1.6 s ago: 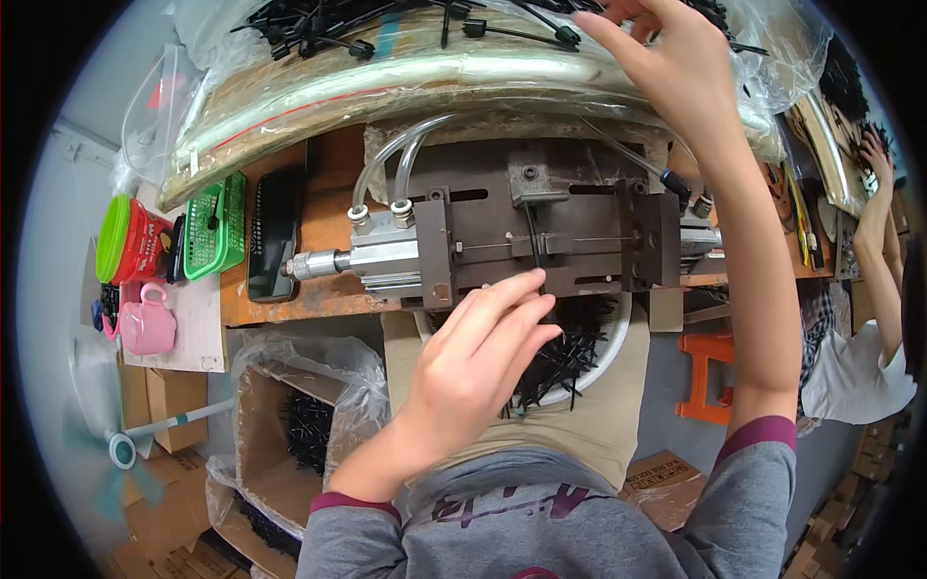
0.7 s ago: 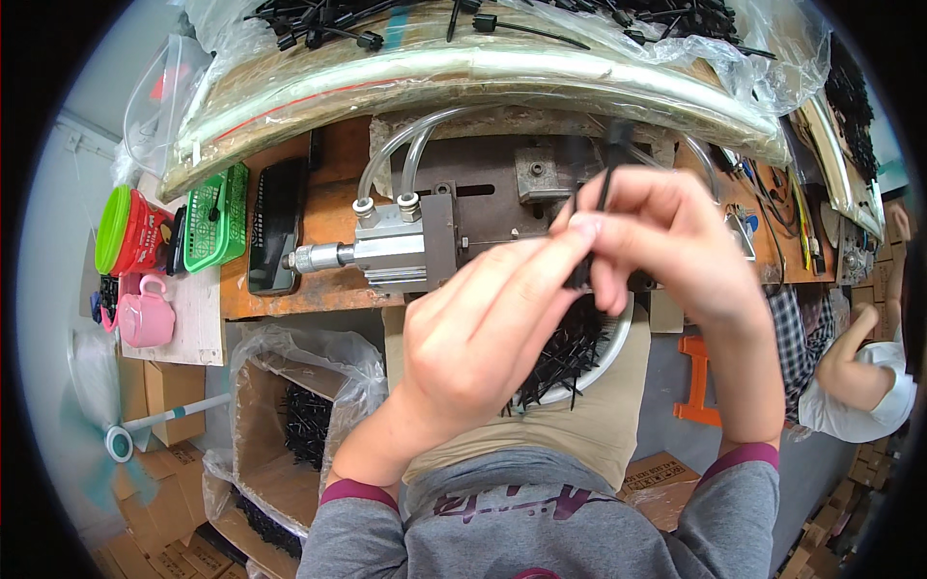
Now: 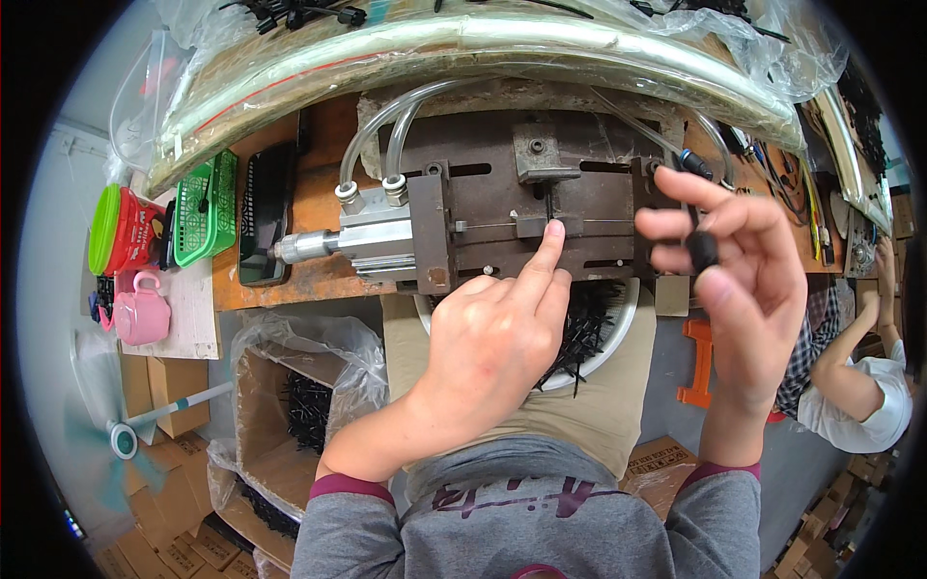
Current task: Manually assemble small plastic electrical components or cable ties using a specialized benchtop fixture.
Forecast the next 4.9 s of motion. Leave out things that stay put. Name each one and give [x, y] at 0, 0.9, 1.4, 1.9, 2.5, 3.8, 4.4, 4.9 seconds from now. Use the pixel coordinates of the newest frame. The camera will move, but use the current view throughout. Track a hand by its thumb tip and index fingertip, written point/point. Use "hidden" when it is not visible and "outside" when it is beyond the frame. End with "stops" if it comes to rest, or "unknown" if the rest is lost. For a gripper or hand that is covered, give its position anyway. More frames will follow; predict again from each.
black plastic stem with cap: [700, 243] [543, 213] hidden hidden hidden hidden hidden hidden
black plastic stem with cap: hidden outside [547, 206] [548, 204] [561, 258] hidden hidden hidden
black plastic stem with cap: hidden hidden hidden hidden hidden hidden [596, 263] [548, 207]
small bunch of black plastic stems: hidden hidden hidden hidden hidden hidden [539, 285] [399, 350]
left hand: [547, 312]/[554, 280] [497, 2]/outside [548, 333]/[554, 296] [549, 307]/[552, 280] [519, 307]/[515, 242] [546, 221]/[593, 173] [542, 276]/[588, 285] [425, 320]/[470, 306]
right hand: [707, 270]/[688, 202] [563, 291]/[564, 251] outside outside [633, 121]/[619, 66] [616, 208]/[596, 148] [593, 339]/[608, 302] [556, 306]/[562, 285]

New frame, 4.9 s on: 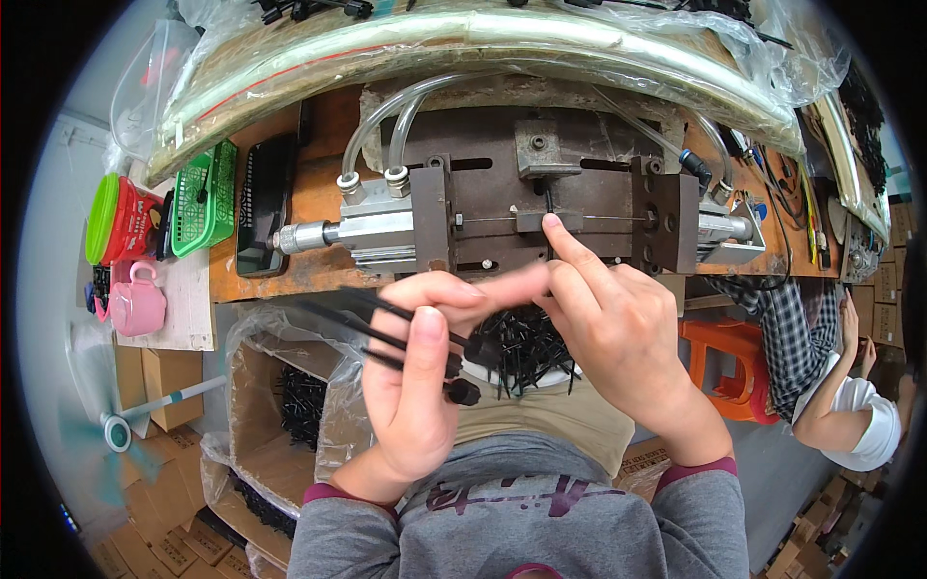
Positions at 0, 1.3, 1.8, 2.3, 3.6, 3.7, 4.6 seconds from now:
small bunch of black plastic stems: [398, 342] [409, 291] [480, 293] [488, 266] [554, 236] hidden hidden
black plastic stem with cap: hidden hidden [552, 204] [545, 242] hidden hidden hidden
small bunch of black plastic stems: hidden hidden hidden hidden outside outside [684, 193]
left hand: [425, 312]/[470, 298] [457, 274]/[486, 320] [529, 359]/[496, 225] [520, 369]/[491, 311] [570, 343]/[568, 288] [589, 355]/[588, 257] [568, 333]/[581, 276]
right hand: [554, 302]/[561, 281] [535, 406]/[516, 370] [555, 306]/[558, 276] [557, 175]/[580, 125] outside outside [685, 176]/[661, 136]

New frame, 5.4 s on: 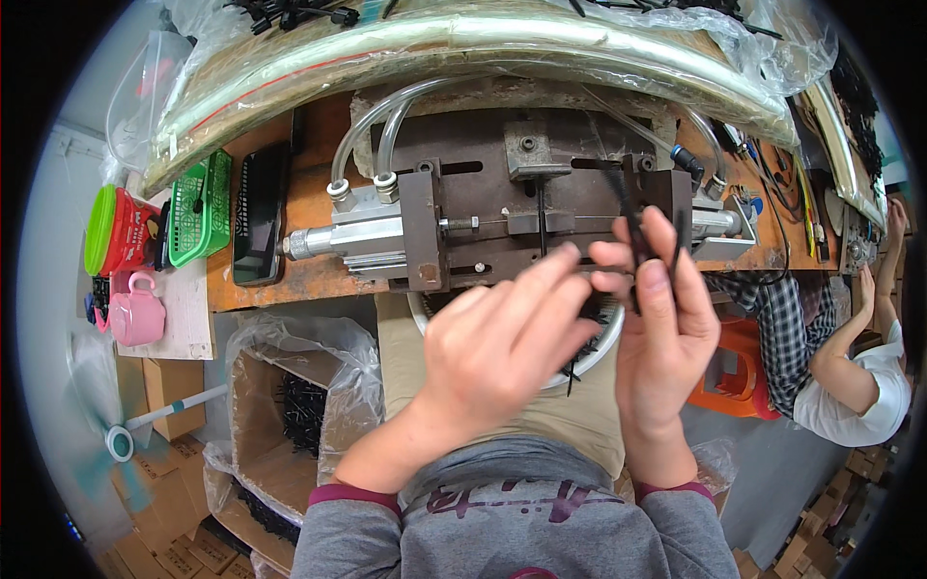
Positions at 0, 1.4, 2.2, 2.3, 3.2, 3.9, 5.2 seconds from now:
small bunch of black plastic stems: [642, 246] [617, 269] [651, 285] [629, 280] [545, 204] [541, 206] hidden
large bunch of black plastic stems: hidden hidden hidden hidden hidden outside [538, 0]
left hand: [573, 321]/[573, 278] [586, 346]/[601, 298] [559, 323]/[562, 283] [569, 334]/[585, 285] [545, 302]/[543, 277] [549, 305]/[546, 279] [450, 97]/[428, 50]
right hand: [645, 266]/[639, 212] [597, 308]/[574, 269] [624, 302]/[609, 298] [616, 285]/[602, 287] [626, 12]/outside outside [567, 7]/outside

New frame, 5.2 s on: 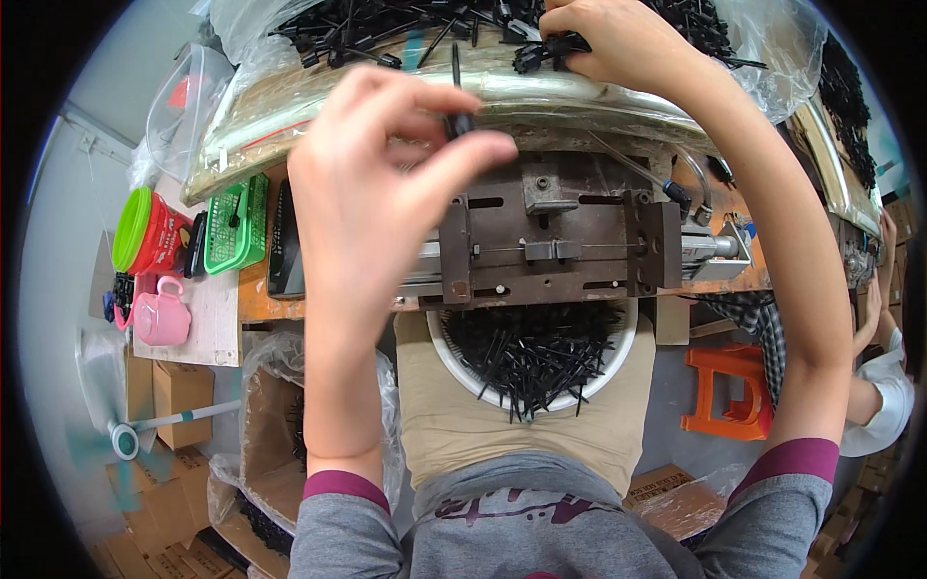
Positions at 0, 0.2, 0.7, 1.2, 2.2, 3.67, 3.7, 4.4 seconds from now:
large bunch of black plastic stems: [550, 52] [596, 21] [679, 44] [643, 251] [669, 284] [648, 331] [650, 330] [688, 338]
black plastic stem with cap: [458, 98] [531, 224] [554, 238] [555, 250] hidden hidden hidden hidden
black plastic stem with cap: hidden hidden hidden hidden hidden [550, 282] [545, 279] [553, 244]
left hand: [482, 145]/[465, 104] [536, 313]/[538, 267] [554, 324]/[557, 301] [593, 345]/[572, 295] [572, 344]/[575, 305] [594, 345]/[594, 296] [589, 344]/[590, 298] [549, 329]/[554, 299]
right hand: [575, 58]/[556, 38] [586, 24]/[587, 4] [686, 22]/[673, 22] [635, 225]/[621, 218] [648, 282]/[638, 280] [615, 318]/[610, 290] [616, 320]/[611, 290] [638, 319]/[671, 301]

